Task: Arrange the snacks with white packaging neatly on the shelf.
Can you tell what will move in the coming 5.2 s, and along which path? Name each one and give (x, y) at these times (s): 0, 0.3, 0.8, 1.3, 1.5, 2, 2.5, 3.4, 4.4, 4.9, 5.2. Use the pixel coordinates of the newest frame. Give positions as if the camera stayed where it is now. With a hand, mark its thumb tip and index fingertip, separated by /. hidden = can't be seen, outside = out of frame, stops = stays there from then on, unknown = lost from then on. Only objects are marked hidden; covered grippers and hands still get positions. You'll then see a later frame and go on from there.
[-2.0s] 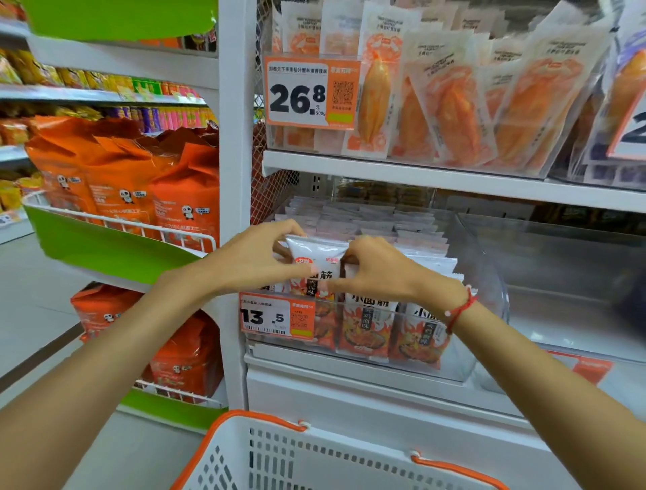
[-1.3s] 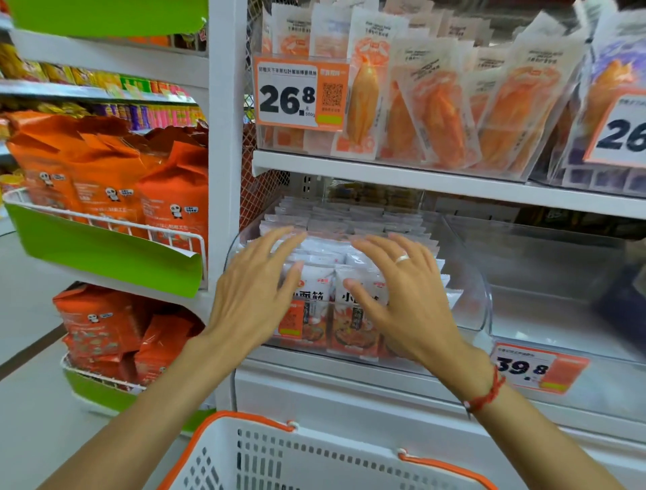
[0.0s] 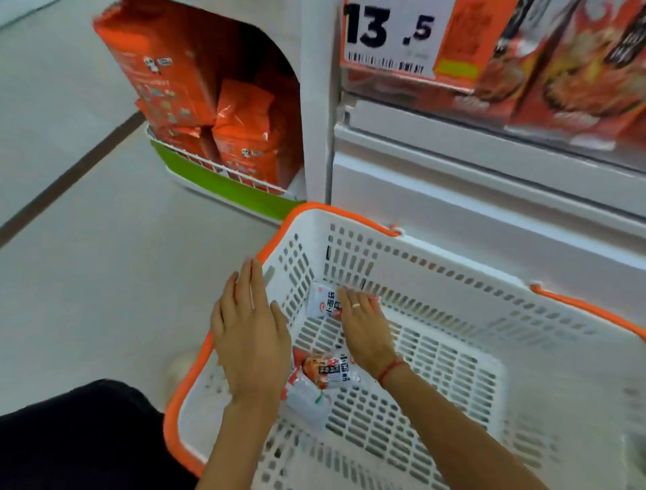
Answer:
white and orange snack packet: (338, 302) (354, 320) (348, 308) (301, 281) (306, 283) (331, 181) outside outside outside outside outside
white and orange snack packet: (328, 369) (328, 369) (328, 369) (328, 369) (330, 374) (475, 250) outside outside outside outside outside
left hand: (273, 306)/(251, 264) (292, 295)/(267, 258) (332, 277)/(340, 284) (294, 261)/(291, 246) (300, 264)/(297, 249) (316, 141)/(329, 131) outside outside outside outside outside
right hand: (352, 329)/(346, 294) (352, 326)/(361, 314) (349, 326)/(354, 294) (320, 373)/(319, 346) (330, 374)/(334, 358) (457, 275)/(467, 240) unknown

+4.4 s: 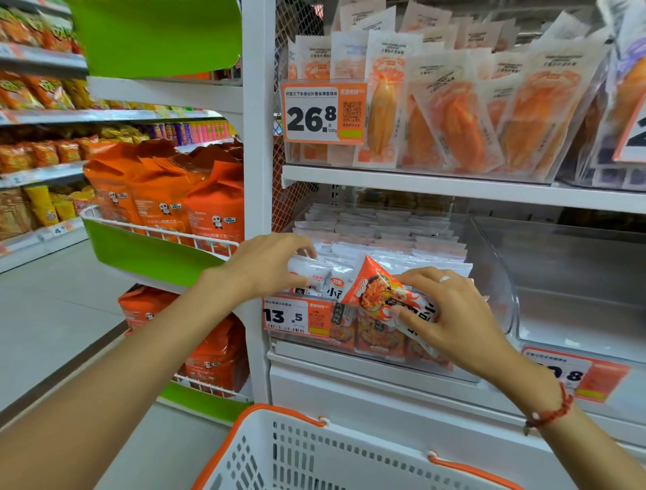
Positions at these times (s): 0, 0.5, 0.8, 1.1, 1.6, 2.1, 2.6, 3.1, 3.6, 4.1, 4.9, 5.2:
white and orange snack packet: (306, 288) (288, 293) stops
white and orange snack packet: (394, 301) (384, 294) (393, 333) (402, 362) (493, 305) (491, 272) (448, 301) (440, 322) (435, 330) stops
white and orange snack packet: outside outside outside outside outside outside outside outside outside outside outside (354, 406)
left hand: (314, 280)/(314, 253) (297, 280)/(288, 238) (306, 285)/(296, 251) (388, 362)/(388, 337) (463, 305)/(457, 303) (429, 288)/(430, 271) (424, 273)/(426, 276) (422, 267)/(425, 263) (384, 298)/(385, 264) (212, 481)/(195, 452) outside/(301, 462) (347, 440)/(345, 432)
right hand: (388, 309)/(390, 284) (389, 311)/(385, 278) (395, 350)/(384, 316) (395, 385)/(386, 330) (504, 302)/(492, 290) (477, 279)/(497, 254) (437, 312)/(450, 267) (439, 303)/(428, 283) (438, 318)/(439, 282) outside (310, 481)/outside (367, 390)/(368, 391)

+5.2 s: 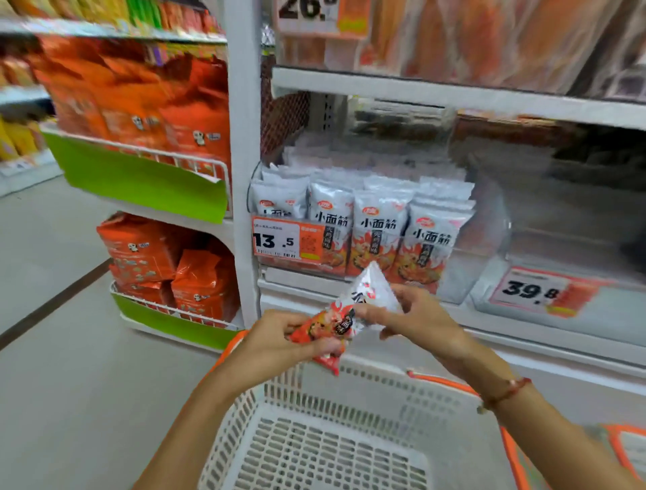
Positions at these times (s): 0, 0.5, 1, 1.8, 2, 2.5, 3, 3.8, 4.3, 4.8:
white and orange snack packet: (345, 316) (390, 236) (323, 147) (341, 174) (420, 127) (393, 205) (381, 222) (372, 242) (378, 242) (378, 242)
left hand: (336, 349)/(334, 344) (375, 272)/(360, 261) (296, 254)/(286, 190) (316, 190)/(318, 175) (321, 176)/(331, 162) (365, 193)/(362, 183) (360, 194)/(358, 187) (374, 213)/(373, 206) (384, 226)/(393, 197) (336, 318)/(339, 286)
right hand: (357, 304)/(357, 308) (391, 252)/(392, 234) (325, 163)/(334, 145) (342, 189)/(354, 181) (418, 149)/(429, 123) (395, 212)/(414, 212) (373, 229)/(383, 185) (382, 215)/(380, 208) (446, 232)/(451, 205) (482, 338)/(473, 313)

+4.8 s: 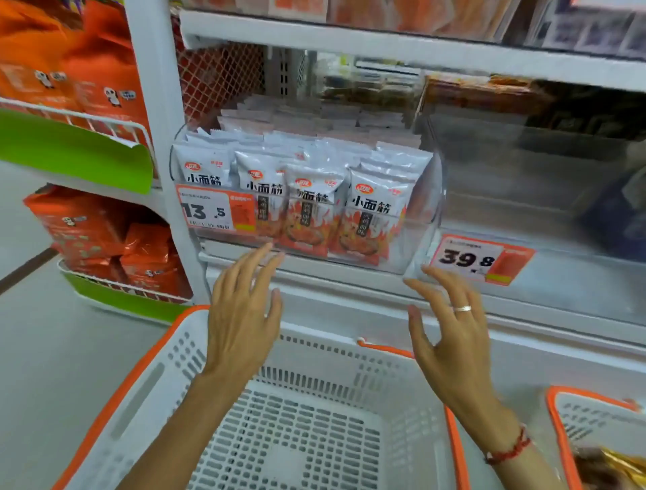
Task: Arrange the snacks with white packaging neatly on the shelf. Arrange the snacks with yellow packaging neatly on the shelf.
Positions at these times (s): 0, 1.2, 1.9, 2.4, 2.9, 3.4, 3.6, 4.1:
white basket with orange handles: (288, 424) (156, 434) (127, 441) (186, 432) stops
white basket of yellow-edged snacks: (606, 450) (606, 450) (606, 450) outside outside (502, 487) (486, 485) outside
left hand: (273, 288)/(277, 255) outside (276, 379)/(281, 379) outside/(580, 479) (525, 486)/(504, 440) (358, 443)/(345, 404) (355, 432)/(335, 390) (342, 405)/(341, 369)
right hand: (416, 306)/(409, 280) (292, 406)/(307, 384) (459, 478)/(445, 466) outside outside outside outside outside

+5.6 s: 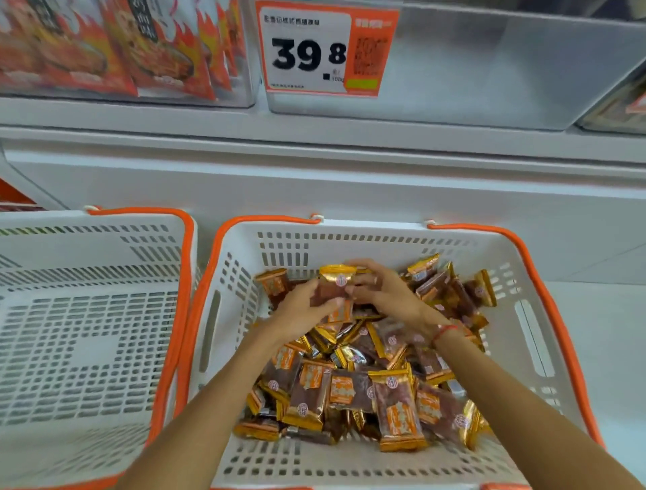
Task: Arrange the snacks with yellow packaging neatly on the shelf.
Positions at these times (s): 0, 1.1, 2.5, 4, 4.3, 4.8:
stack of yellow-edged brown snack packets: (337, 293) (314, 265) (311, 323) outside outside outside
left hand: (345, 300)/(339, 288) (315, 261)/(314, 259) (320, 297)/(294, 273) outside stops
right hand: (348, 291)/(344, 268) (364, 255)/(362, 245) (371, 343)/(368, 332) outside outside outside

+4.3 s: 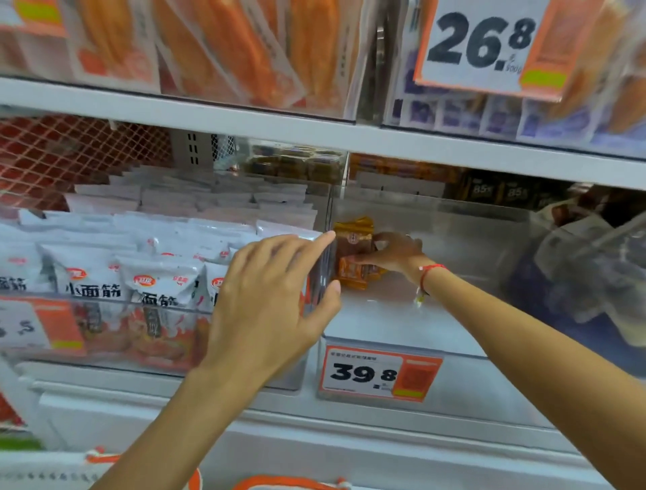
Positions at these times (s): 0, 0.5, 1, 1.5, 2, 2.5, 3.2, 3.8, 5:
left hand: (330, 281)/(323, 234) (329, 280)/(323, 234) (332, 279)/(321, 236) (370, 368)/(357, 340) outside outside outside outside outside
right hand: (346, 256)/(364, 245) (357, 245)/(366, 239) (358, 253)/(377, 238) (450, 382)/(430, 358) outside outside outside outside outside

